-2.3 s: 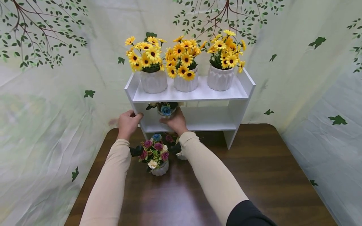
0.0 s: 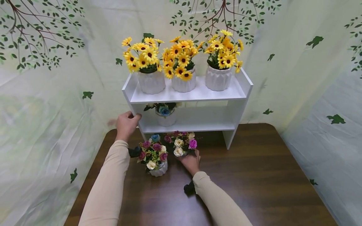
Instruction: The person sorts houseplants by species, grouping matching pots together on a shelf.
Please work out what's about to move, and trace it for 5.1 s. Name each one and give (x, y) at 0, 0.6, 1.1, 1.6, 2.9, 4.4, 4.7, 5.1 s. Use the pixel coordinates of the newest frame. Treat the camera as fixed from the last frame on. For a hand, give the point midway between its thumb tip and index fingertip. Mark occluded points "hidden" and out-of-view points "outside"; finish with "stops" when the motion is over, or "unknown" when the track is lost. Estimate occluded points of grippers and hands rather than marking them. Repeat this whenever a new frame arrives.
pot of magenta and cream roses: (183, 146) (186, 148) (199, 142) (214, 134) (197, 114) (194, 113) stops

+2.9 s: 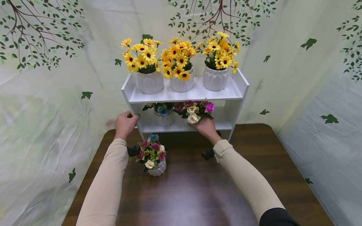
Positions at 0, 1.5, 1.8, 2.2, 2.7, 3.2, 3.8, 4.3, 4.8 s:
pot of pink, cream and blue roses: (153, 157) (153, 157) (153, 157) (151, 155) (173, 159) (196, 143) (226, 122) (222, 117) (221, 115)
right hand: (188, 121) (165, 157) (156, 162) (149, 161) (171, 165) unknown

